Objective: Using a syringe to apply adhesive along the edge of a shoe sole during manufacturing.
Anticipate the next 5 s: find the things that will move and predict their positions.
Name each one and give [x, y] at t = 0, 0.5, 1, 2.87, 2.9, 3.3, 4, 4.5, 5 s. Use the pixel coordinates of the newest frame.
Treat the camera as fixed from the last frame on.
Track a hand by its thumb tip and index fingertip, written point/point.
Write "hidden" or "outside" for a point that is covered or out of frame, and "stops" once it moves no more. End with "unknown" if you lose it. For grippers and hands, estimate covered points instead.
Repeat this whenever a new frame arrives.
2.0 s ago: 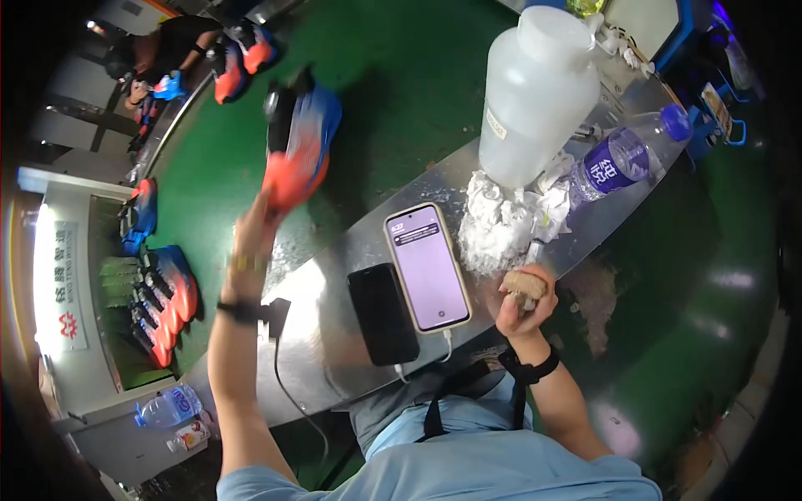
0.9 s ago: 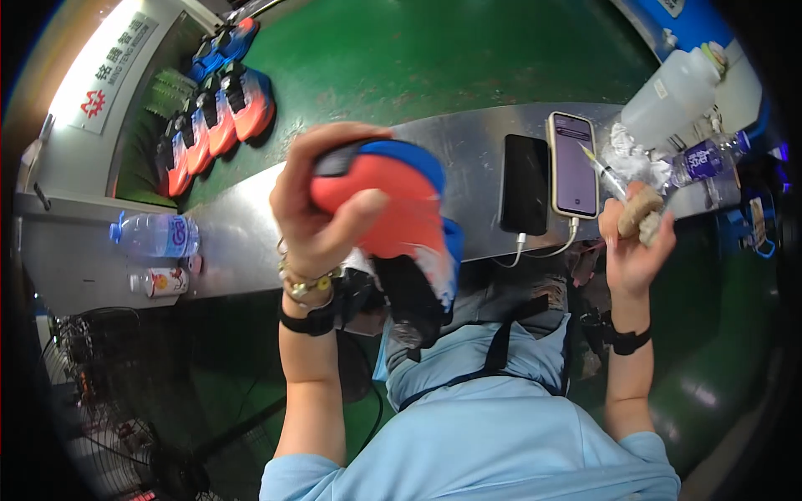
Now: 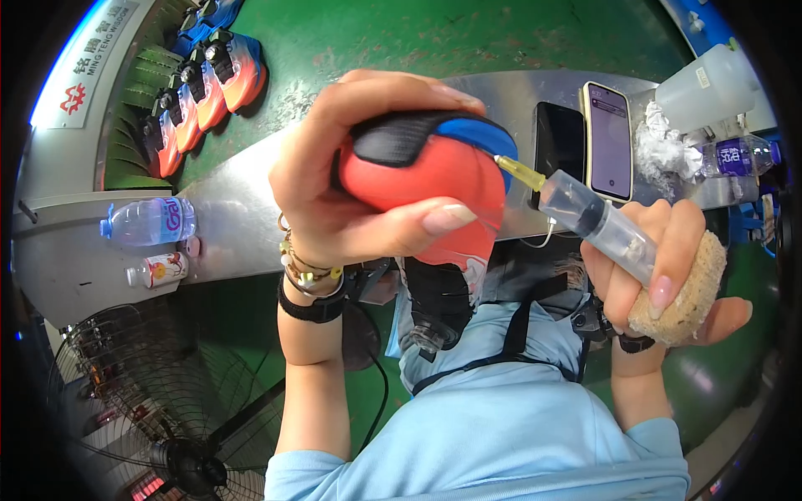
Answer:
orange and blue sneaker: [432, 207] [395, 181] [372, 188] [417, 226] [418, 227] [435, 229] [466, 190] [470, 177] [477, 141]
glue syringe with tan pad and wad: [620, 244] [549, 220] [512, 231] [510, 217] [511, 219] [532, 246] [627, 271] [618, 260] [604, 253]
left hand: [469, 253]/[430, 84] [336, 142]/[317, 62] [260, 106]/[279, 67] [394, 313]/[398, 290] [402, 315]/[405, 290] [441, 317]/[453, 275] [533, 229]/[538, 180] [545, 196]/[552, 166] [548, 152]/[555, 157]
right hand: [752, 320]/[667, 287] [661, 259]/[573, 244] [592, 243]/[518, 249] [542, 200]/[500, 217] [545, 199]/[502, 218] [570, 226]/[527, 247] [690, 303]/[633, 290] [652, 317]/[606, 275] [628, 336]/[601, 269]

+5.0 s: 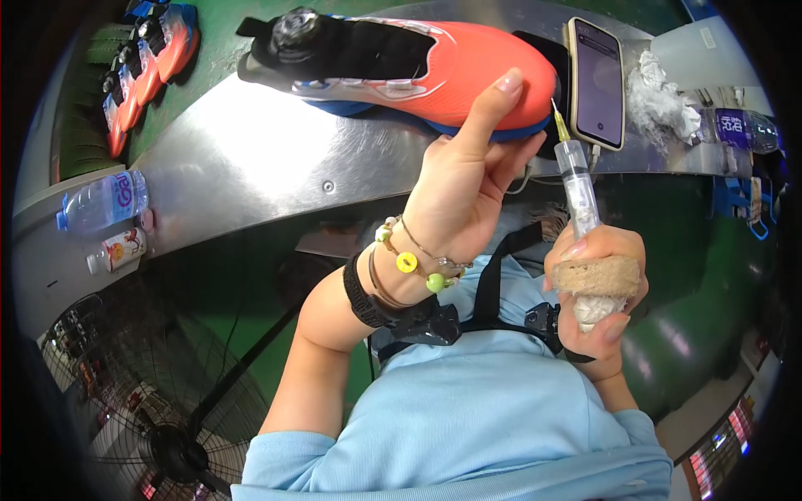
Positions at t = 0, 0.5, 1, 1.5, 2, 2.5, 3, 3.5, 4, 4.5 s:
orange and blue sneaker: [407, 73] [397, 71] [322, 19] [190, 22] stops
glue syringe with tan pad and wad: [585, 225] [576, 231] [676, 204] [686, 174] [681, 153] [671, 154] [673, 158] [673, 164] [670, 152] [657, 167]
left hand: [506, 84]/[519, 93] [498, 76]/[513, 91] [373, 30]/[411, 48] [238, 77]/[227, 56] [312, 157]/[301, 133] [311, 158]/[305, 137] unknown
right hand: [612, 351]/[580, 245] [596, 339]/[572, 244] [688, 292]/[666, 213] [696, 188]/[681, 170] [697, 162]/[676, 150] [686, 163]/[668, 150] [685, 170]/[672, 151] [686, 176]/[671, 153] [676, 164]/[662, 144] [650, 182]/[650, 166]

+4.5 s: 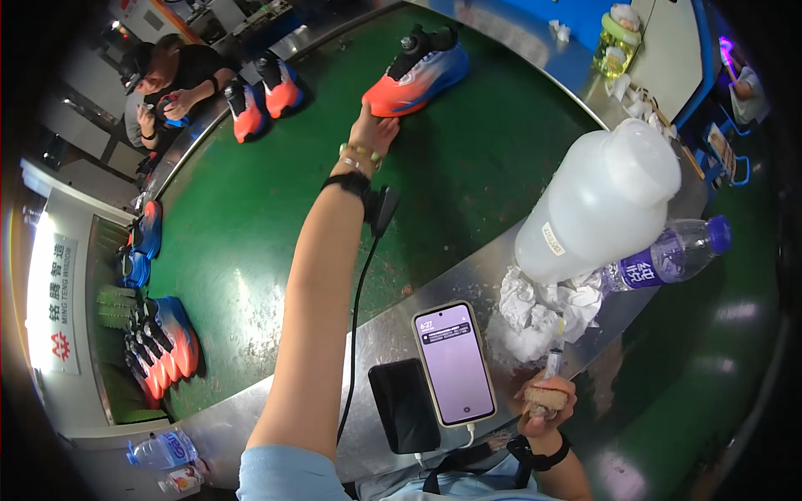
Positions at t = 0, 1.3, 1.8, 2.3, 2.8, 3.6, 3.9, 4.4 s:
orange and blue sneaker: [417, 75] [273, 438] outside outside [332, 478] [291, 463] [290, 465] [293, 477]
glue syringe with tan pad and wad: [549, 386] [547, 404] [544, 391] [458, 500] outside [393, 483] [386, 481] [414, 476]
left hand: [365, 99]/[383, 113] [272, 358]/[289, 340] outside/[317, 491] [232, 466]/[214, 437] outside/[267, 474] [230, 470]/[212, 403] [212, 448]/[202, 389] [201, 405]/[206, 372]
right hand: [532, 417]/[546, 383] [541, 416]/[537, 399] [544, 402]/[541, 383] outside/[466, 488] outside outside/[410, 488] outside/[400, 484] [446, 492]/[425, 479]

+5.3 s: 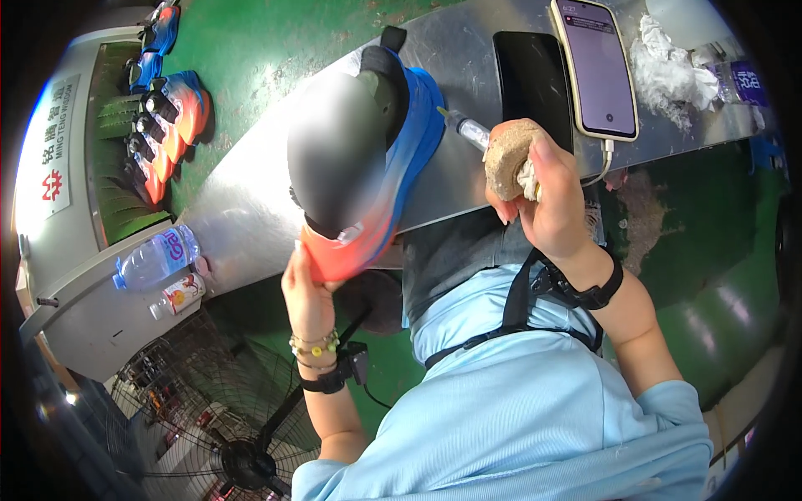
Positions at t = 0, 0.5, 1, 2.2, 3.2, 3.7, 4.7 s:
orange and blue sneaker: [366, 157] [415, 191] [444, 162] [455, 103] [439, 65] [208, 88] [211, 77]
glue syringe with tan pad and wad: [495, 150] [519, 184] [631, 239] [664, 215] [670, 218] [715, 166] [675, 110]
left hand: [295, 248]/[316, 237] [424, 300]/[430, 248] [503, 249]/[518, 186] [559, 123]/[561, 94] [508, 72]/[532, 78] [204, 130]/[212, 133] [345, 173]/[337, 152]
right hand: [537, 140]/[485, 149] [568, 159]/[512, 183] [725, 251]/[637, 255] [717, 293]/[663, 231] [673, 329]/[664, 241] [726, 198]/[704, 163] [668, 98]/[670, 89]

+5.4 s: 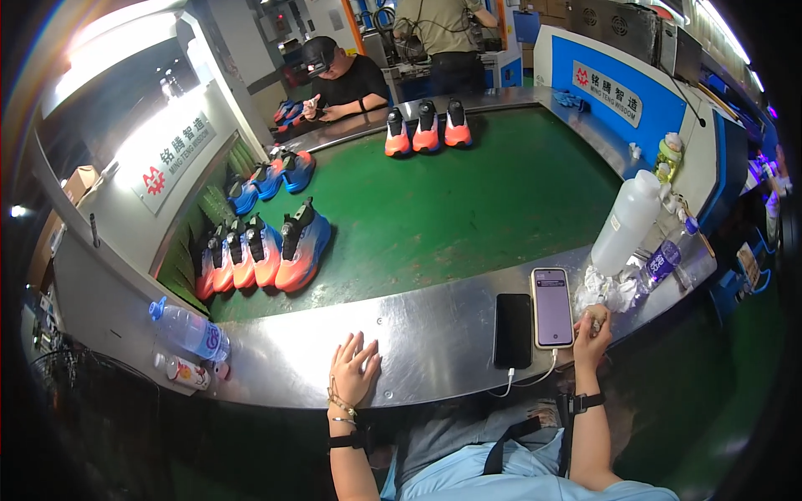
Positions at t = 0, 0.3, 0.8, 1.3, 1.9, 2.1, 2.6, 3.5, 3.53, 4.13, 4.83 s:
left hand: [376, 359]/[374, 345] [376, 360]/[373, 345] [365, 354]/[362, 347] [360, 359]/[361, 358] [364, 361]/[363, 361] [364, 362]/[361, 362] [363, 360]/[361, 360] [357, 359]/[355, 361] [357, 358]/[355, 361] [364, 362]/[354, 364] [351, 359]/[350, 358]

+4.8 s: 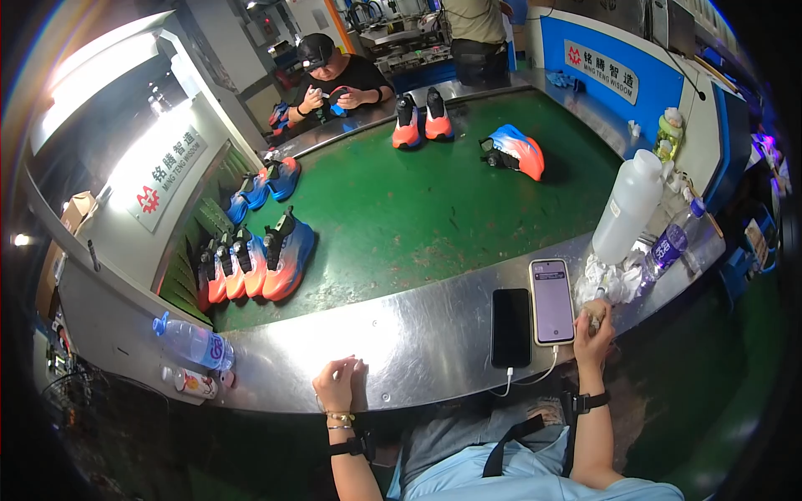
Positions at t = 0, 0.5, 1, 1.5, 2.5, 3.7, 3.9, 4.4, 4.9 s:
orange and blue sneaker: [514, 152] [514, 152] [514, 152] [505, 174] [425, 356] [420, 326] [415, 330] [393, 343] [387, 351]
glue syringe with tan pad and wad: [597, 311] [599, 317] [598, 336] [587, 331] [544, 359] [506, 353] [496, 355] [493, 372] [500, 370]
left hand: [350, 362]/[349, 361] [383, 310]/[385, 307] [532, 174]/[547, 168] [502, 203]/[515, 181] [433, 354]/[409, 303] [402, 317]/[372, 259] [386, 309]/[361, 258] [338, 288]/[332, 259] [314, 283]/[325, 283]
right hand: [584, 311]/[590, 304] [588, 319]/[595, 310] [579, 349]/[592, 335] [573, 333]/[588, 320] [646, 378]/[558, 366] [582, 344]/[516, 360] [562, 346]/[504, 366] [533, 360]/[494, 383] [528, 362]/[500, 380]

